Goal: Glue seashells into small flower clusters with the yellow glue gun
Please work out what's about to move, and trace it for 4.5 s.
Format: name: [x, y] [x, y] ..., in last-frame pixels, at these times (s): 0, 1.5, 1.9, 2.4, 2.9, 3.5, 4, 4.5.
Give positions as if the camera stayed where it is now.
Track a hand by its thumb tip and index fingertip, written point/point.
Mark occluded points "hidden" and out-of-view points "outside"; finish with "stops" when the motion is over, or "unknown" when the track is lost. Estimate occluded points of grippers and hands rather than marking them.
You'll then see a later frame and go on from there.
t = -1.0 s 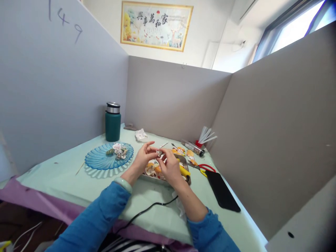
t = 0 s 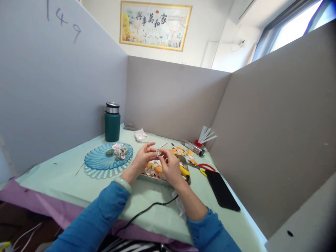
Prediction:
left hand: [158, 153]/[156, 144] [161, 155]/[157, 140] [161, 155]/[158, 140] [158, 151]/[154, 141] [157, 152]/[158, 148] [156, 153]/[159, 149] [159, 155]/[161, 149] [157, 153]/[158, 147]

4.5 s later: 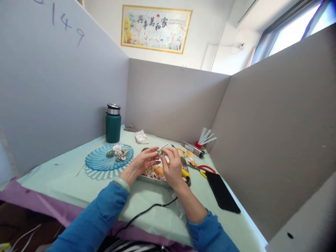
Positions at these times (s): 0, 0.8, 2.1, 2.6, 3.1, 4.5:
left hand: [157, 154]/[159, 149] [159, 157]/[163, 153] [159, 156]/[164, 155] [157, 159]/[162, 148] [157, 157]/[163, 150] [158, 154]/[159, 149]

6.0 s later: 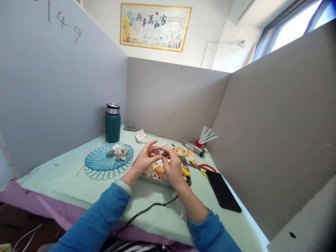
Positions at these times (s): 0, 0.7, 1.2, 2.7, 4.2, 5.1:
left hand: [162, 156]/[158, 142] [159, 154]/[155, 142] [158, 154]/[153, 141] [157, 151]/[157, 142] [159, 154]/[156, 142] [160, 156]/[159, 146]

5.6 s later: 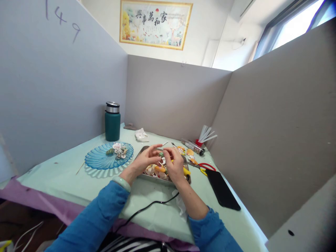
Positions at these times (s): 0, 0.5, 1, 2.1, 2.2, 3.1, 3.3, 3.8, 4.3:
left hand: [161, 159]/[163, 146] [157, 154]/[162, 148] [157, 153]/[162, 148] [159, 155]/[160, 144] [159, 154]/[158, 142] [161, 157]/[161, 144] [159, 153]/[160, 143] stops

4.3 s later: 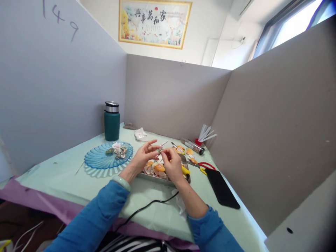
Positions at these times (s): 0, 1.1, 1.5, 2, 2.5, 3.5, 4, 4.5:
small shell flower cluster with green base: [160, 150] [131, 151] [119, 146] hidden hidden hidden hidden hidden
left hand: [159, 153]/[157, 141] [135, 146]/[132, 137] [123, 141]/[119, 132] [148, 152]/[148, 143] [148, 156]/[154, 150] [150, 158]/[160, 153] [149, 151]/[153, 143] [161, 157]/[166, 153]
right hand: [164, 153]/[162, 155] [165, 152]/[162, 156] [164, 153]/[161, 156] [175, 155]/[173, 155] [174, 165]/[177, 160] [175, 165]/[177, 162] [174, 165]/[177, 162] [176, 167]/[177, 162]

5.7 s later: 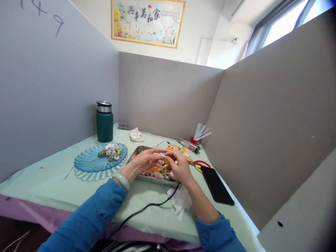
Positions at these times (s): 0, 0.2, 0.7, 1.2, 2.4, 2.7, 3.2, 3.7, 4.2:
yellow glue gun: [166, 162] [166, 162] [166, 162] [174, 158] [170, 153] stops
small white seashell: [162, 155] [163, 156] [163, 156] [151, 150] [150, 147] stops
left hand: [161, 157]/[164, 151] [161, 156]/[161, 147] [163, 156]/[162, 146] [152, 151]/[150, 143] [150, 147]/[148, 138] stops
right hand: [166, 156]/[164, 158] [168, 155]/[166, 156] [167, 156]/[167, 158] [173, 161]/[175, 155] [163, 159]/[164, 164] [164, 159]/[164, 165] stops

